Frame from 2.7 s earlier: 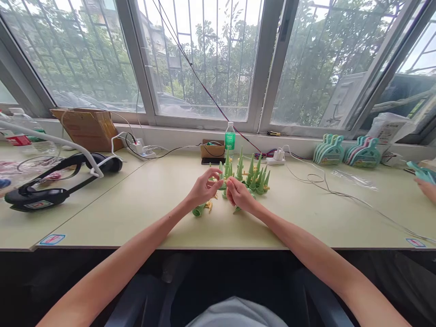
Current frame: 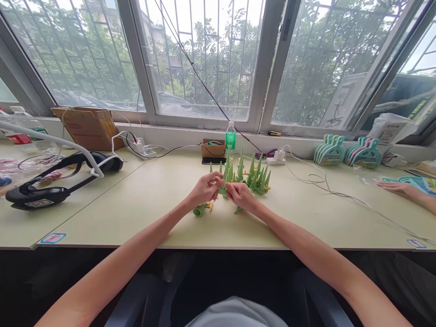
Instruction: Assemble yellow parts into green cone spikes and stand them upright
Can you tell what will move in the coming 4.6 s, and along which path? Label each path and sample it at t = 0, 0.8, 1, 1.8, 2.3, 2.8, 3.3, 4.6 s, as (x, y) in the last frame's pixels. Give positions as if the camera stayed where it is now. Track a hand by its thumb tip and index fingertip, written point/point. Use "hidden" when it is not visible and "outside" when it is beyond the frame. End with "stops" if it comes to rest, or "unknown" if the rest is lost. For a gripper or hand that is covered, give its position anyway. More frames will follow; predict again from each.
green cone spike: (223, 185) (222, 186) (222, 186) (223, 185) (223, 186) (224, 183) (224, 185) (211, 186)
small yellow valve part: (225, 185) (224, 186) (223, 187) (225, 187) (224, 187) (225, 185) (225, 186) (216, 185)
left hand: (227, 181)/(223, 182) (227, 182)/(225, 184) (227, 181)/(226, 185) (227, 185)/(226, 190) (227, 184)/(225, 191) (226, 180)/(222, 190) (225, 181)/(222, 185) (216, 182)/(211, 182)
right hand: (226, 184)/(231, 198) (224, 187)/(235, 196) (222, 189)/(235, 195) (220, 191)/(233, 197) (221, 191)/(234, 197) (219, 189)/(234, 195) (219, 190)/(234, 196) (223, 198)/(218, 201)

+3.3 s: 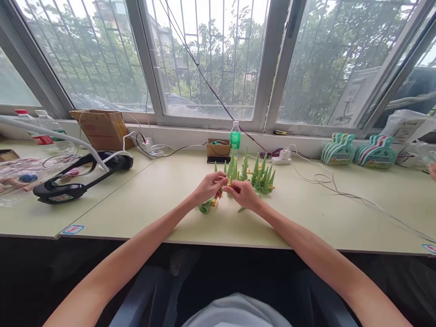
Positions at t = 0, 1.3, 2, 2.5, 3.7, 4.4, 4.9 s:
green cone spike: (228, 183) (215, 184) (216, 181) (217, 182) (223, 192) stops
small yellow valve part: (229, 184) (220, 183) (221, 180) (221, 181) hidden hidden hidden
small yellow plastic part: hidden hidden (222, 196) (222, 198) (226, 183) stops
left hand: (230, 179)/(227, 183) (221, 180)/(215, 180) (219, 174)/(215, 175) (221, 178)/(216, 178) (226, 189)/(224, 188) (227, 188)/(225, 190) (227, 184)/(225, 188)
right hand: (224, 188)/(238, 194) (227, 196)/(223, 199) (226, 200)/(220, 198) (226, 204)/(222, 201) (227, 183)/(227, 186) (228, 181)/(231, 186) (228, 182)/(228, 183)

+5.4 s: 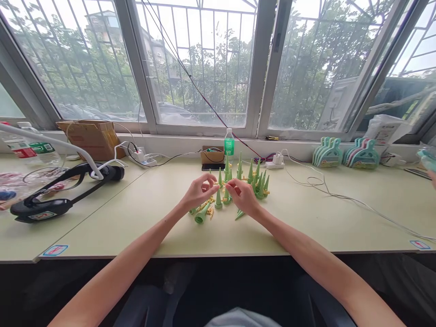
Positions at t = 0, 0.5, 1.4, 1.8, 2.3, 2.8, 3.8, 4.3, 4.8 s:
left hand: (220, 187)/(217, 184) (222, 194)/(216, 198) (220, 181)/(215, 187) (220, 182)/(215, 189) (220, 182)/(215, 189) (221, 184)/(216, 191) (219, 182)/(215, 189) (220, 183)/(214, 190) (220, 185)/(212, 191)
right hand: (227, 186)/(227, 190) (227, 185)/(229, 190) (224, 190)/(224, 194) (221, 194)/(221, 193) (221, 193)/(222, 193) (222, 190)/(230, 202) (221, 195)/(223, 196) (221, 195)/(222, 197) (222, 193)/(227, 202)

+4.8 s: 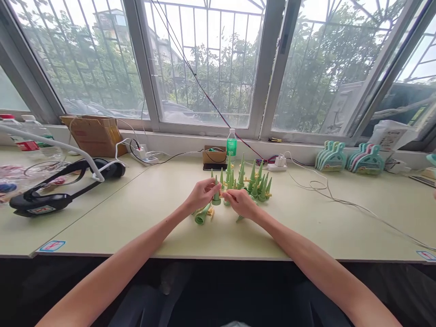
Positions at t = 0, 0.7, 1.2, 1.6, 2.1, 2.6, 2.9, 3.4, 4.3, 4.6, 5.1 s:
right hand: (223, 194)/(228, 203) (223, 196)/(226, 201) (224, 198)/(225, 199) (223, 198)/(227, 201) (224, 197)/(225, 200) (224, 197)/(230, 204) (222, 199)/(224, 200) (222, 201)/(228, 203) (222, 201)/(230, 204) (223, 200)/(231, 204) (225, 193)/(237, 201)

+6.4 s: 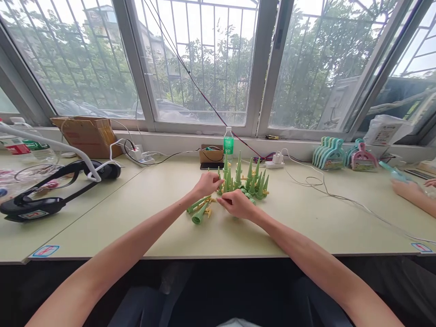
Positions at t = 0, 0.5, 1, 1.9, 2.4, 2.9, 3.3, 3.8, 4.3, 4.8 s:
green cone spike: (192, 208) (192, 208) (192, 208) (192, 208) (192, 208) (192, 208) (192, 208) (192, 208) (196, 205) (211, 185)
left hand: (225, 181)/(216, 188) (213, 185)/(215, 187) (214, 191)/(217, 190) (214, 192)/(213, 193) (212, 191)/(213, 194) (212, 192)/(213, 196) (214, 194)/(214, 199) (207, 201)/(199, 203) (207, 194)/(199, 198) (209, 178)/(206, 180)
right hand: (218, 199)/(231, 207) (218, 200)/(231, 207) (218, 201)/(231, 206) (219, 202)/(231, 207) (219, 202)/(231, 207) (219, 202)/(230, 208) (219, 202)/(230, 208) (219, 202)/(219, 204) (217, 205)/(213, 200) (216, 207)/(213, 201)

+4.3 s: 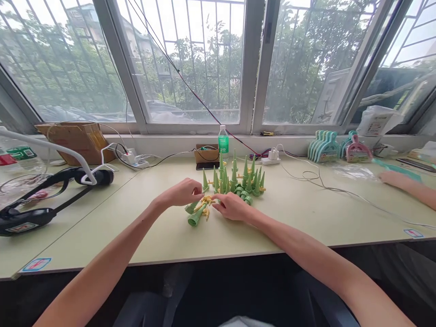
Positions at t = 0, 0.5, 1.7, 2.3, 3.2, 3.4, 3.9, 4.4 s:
green cone spike: (192, 207) (206, 186) (206, 191) (206, 190) (209, 191) (209, 194) stops
small yellow plastic part: hidden (213, 203) (215, 206) (212, 202) (214, 191) stops
left hand: (203, 194)/(196, 199) (205, 178)/(201, 181) (208, 179)/(206, 183) (207, 178)/(206, 183) (210, 179)/(207, 183) (212, 180)/(207, 184) (214, 184)/(211, 186) (216, 186)/(211, 189)
right hand: (214, 205)/(210, 200) (214, 207)/(210, 202) (215, 212)/(213, 204) (215, 210)/(216, 208) (216, 193)/(216, 195) stops

